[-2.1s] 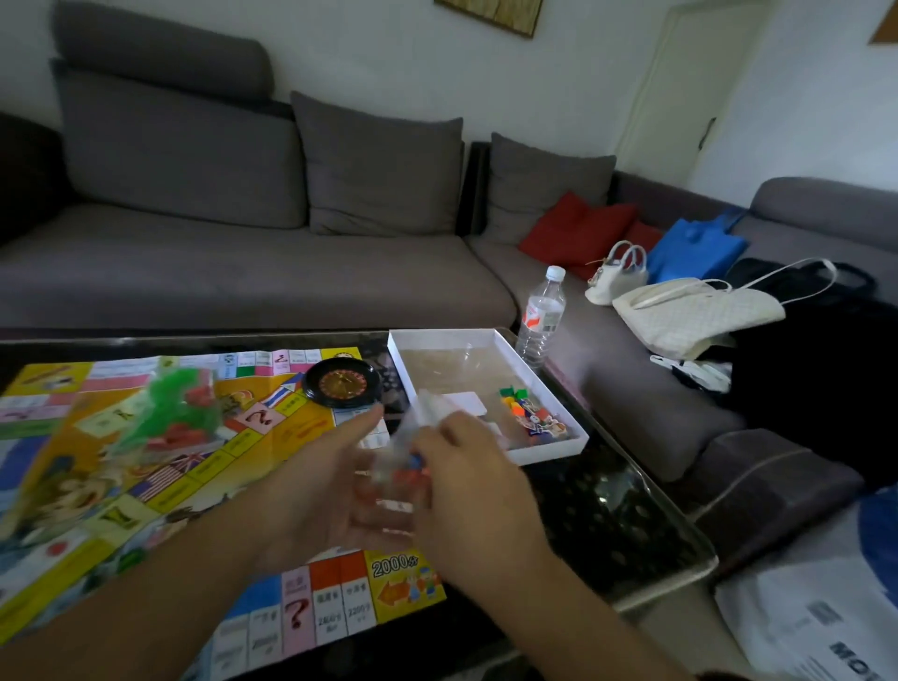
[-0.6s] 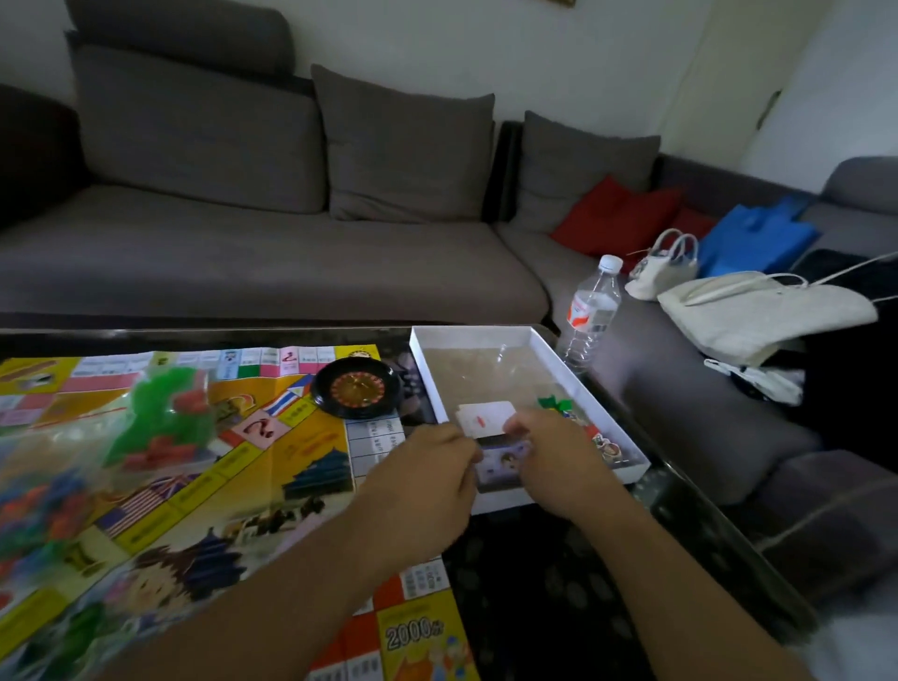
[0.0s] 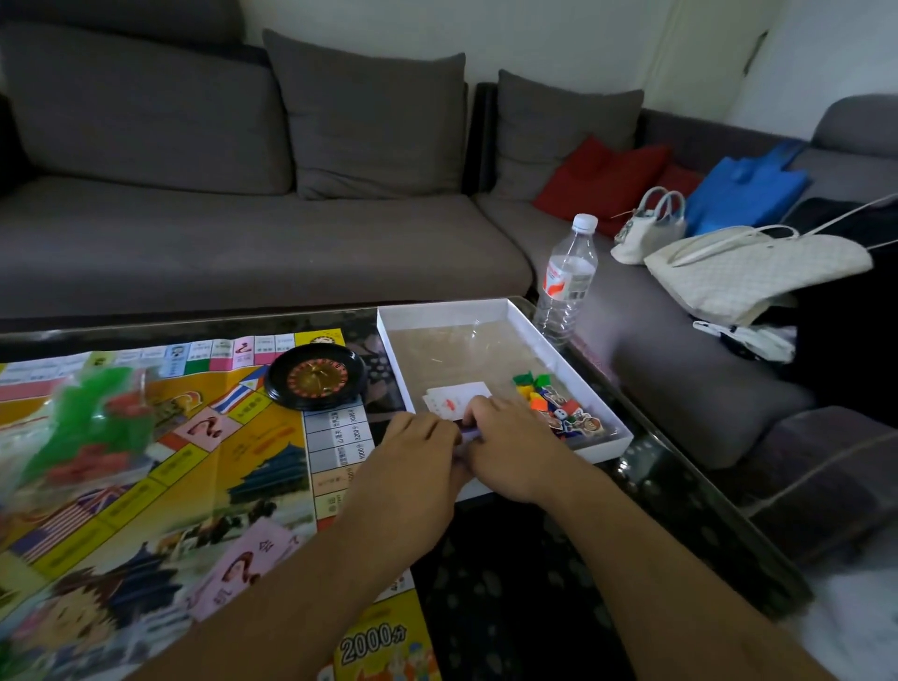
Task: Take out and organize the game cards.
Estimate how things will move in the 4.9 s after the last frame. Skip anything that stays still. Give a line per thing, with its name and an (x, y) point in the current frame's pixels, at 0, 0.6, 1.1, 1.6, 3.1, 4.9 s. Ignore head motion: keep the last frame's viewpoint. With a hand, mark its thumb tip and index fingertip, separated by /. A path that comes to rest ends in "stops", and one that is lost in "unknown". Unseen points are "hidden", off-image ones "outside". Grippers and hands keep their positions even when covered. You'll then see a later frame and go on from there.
stack of purple play money: (464, 438) (462, 430) (500, 396) (399, 445) (302, 460) outside
left hand: (479, 454)/(465, 438) (482, 453)/(456, 408) (469, 391)/(458, 392) (425, 409)/(437, 416) (356, 401)/(369, 395) outside
right hand: (471, 445)/(473, 437) (468, 438)/(476, 439) (491, 377)/(484, 371) (493, 444)/(471, 451) (373, 394)/(334, 412) outside

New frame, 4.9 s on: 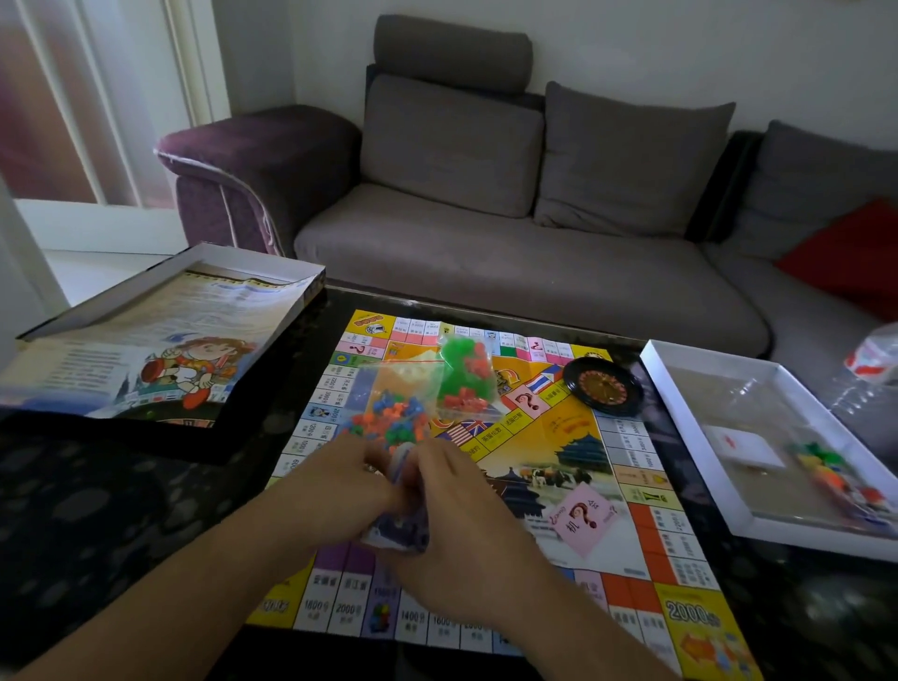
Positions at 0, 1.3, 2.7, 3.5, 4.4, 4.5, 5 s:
stack of white game cards: (744, 447) (744, 447) (735, 448) (725, 434) (758, 465) (758, 464) (751, 464)
yellow game card: hidden hidden hidden (731, 452) (764, 450) (757, 450) (748, 451)
left hand: (405, 491)/(398, 495) (361, 483)/(334, 468) (802, 507)/(762, 488) (803, 505)/(754, 498) (769, 461)/(790, 460) (764, 457)/(785, 463) (758, 456)/(770, 456)
right hand: (385, 552)/(402, 495) (437, 533)/(445, 488) (753, 467)/(738, 440) (752, 449)/(740, 430) (779, 467)/(761, 447) (774, 471)/(748, 448) (761, 477)/(740, 449)

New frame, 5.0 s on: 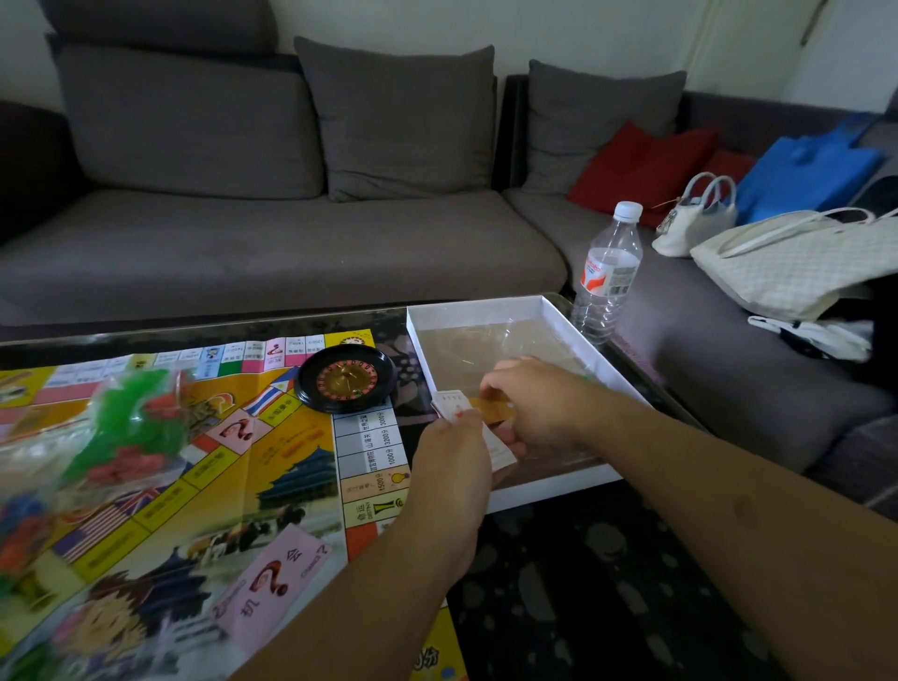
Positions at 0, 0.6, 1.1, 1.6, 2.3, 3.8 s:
right hand: (505, 432)/(484, 407) (508, 419)/(507, 421) (505, 426)/(496, 413) (506, 429)/(493, 413) (503, 413)/(493, 378) (503, 425)/(496, 409)

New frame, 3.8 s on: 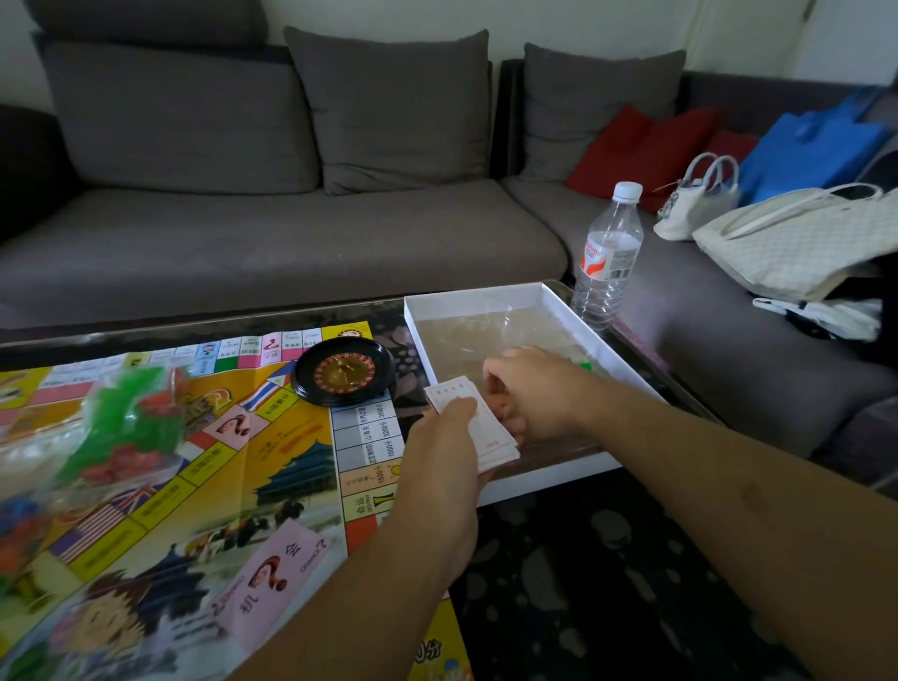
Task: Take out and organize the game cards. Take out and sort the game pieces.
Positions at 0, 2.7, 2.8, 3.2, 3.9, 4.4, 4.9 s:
stack of white game cards: (473, 423) (141, 638) (212, 594) (368, 556) (392, 529) stops
bunch of character standee pieces: hidden (557, 434) (557, 434) (557, 434) (580, 378) (591, 400) (625, 377)
right hand: (503, 414)/(496, 397) outside/(109, 635) outside/(175, 608) (367, 594)/(353, 541) (557, 393)/(569, 356) (554, 411)/(587, 408) (601, 351)/(626, 391)

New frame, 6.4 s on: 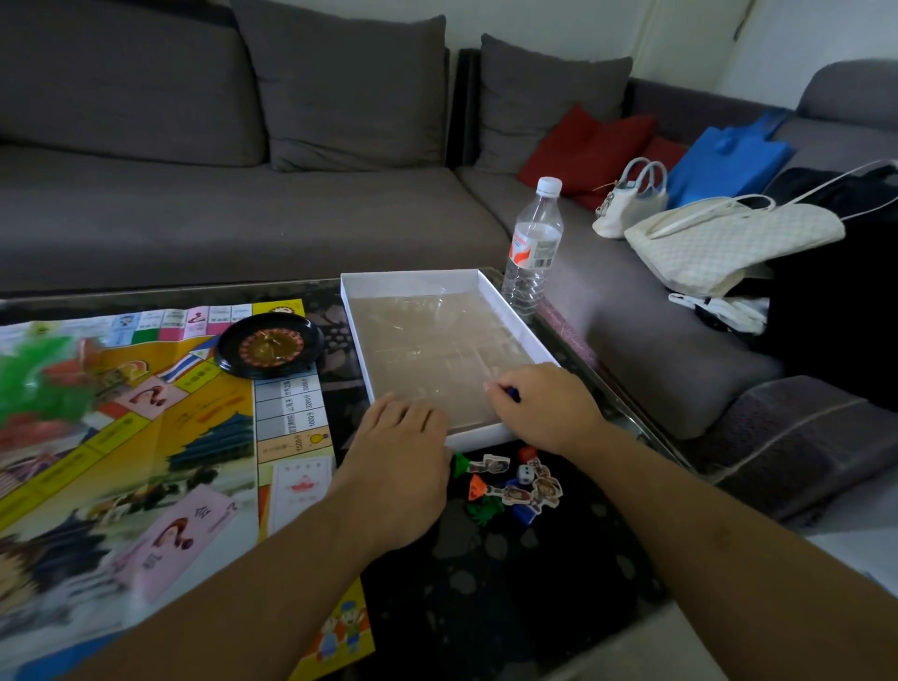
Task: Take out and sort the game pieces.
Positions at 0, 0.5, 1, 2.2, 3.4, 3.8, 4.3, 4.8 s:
handful of colorful plastic tokens: (502, 382) (496, 382) (389, 481) hidden (399, 513) stops
small brass coin: hidden hidden hidden (478, 419) (480, 393) (530, 405) (531, 405) (536, 381)
left hand: (454, 444)/(453, 425) (440, 442)/(453, 406) (357, 457)/(392, 416) (431, 458)/(451, 419) (433, 436)/(451, 392) (425, 439)/(436, 422) (406, 354)/(387, 322) (401, 338)/(381, 318)
right hand: (492, 380)/(521, 413) (472, 369)/(508, 408) (374, 494)/(385, 464) (525, 400)/(532, 429) (487, 399)/(476, 393) (533, 399)/(533, 413) (532, 402)/(533, 414) (540, 384)/(537, 387)

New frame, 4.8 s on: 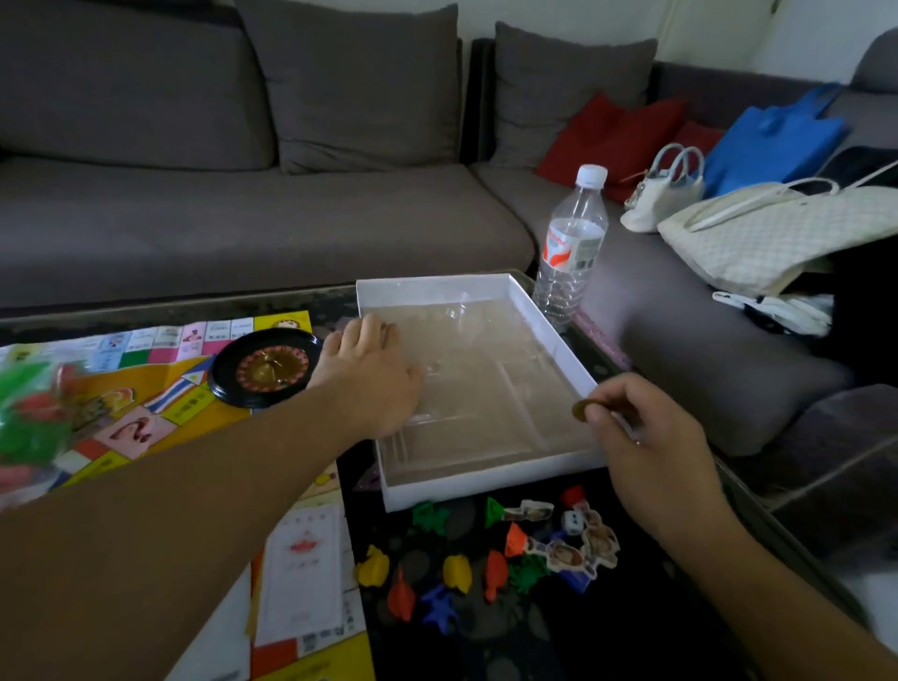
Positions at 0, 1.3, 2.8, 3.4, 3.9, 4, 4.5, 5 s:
small brass coin: (584, 410) hidden (639, 532) (639, 532) (639, 532) (639, 532) hidden hidden
character standee with red base: (585, 517) (585, 517) (585, 517) (585, 517) (588, 521) (589, 522) (591, 526) (628, 540)
character standee with orange base: (539, 548) (554, 564) (526, 585) (486, 605) (486, 605) (486, 605) (514, 593) (525, 586)
left hand: (419, 357)/(395, 333) (551, 616)/(580, 629) (545, 644)/(556, 638) outside outside outside/(451, 672) (553, 639)/outside (558, 637)/(570, 650)
right hand: (588, 413)/(586, 418) (611, 609)/(607, 614) (522, 619)/(529, 635) (561, 653)/(577, 640) (489, 676)/outside outside (612, 551)/(604, 529) (635, 536)/(636, 550)

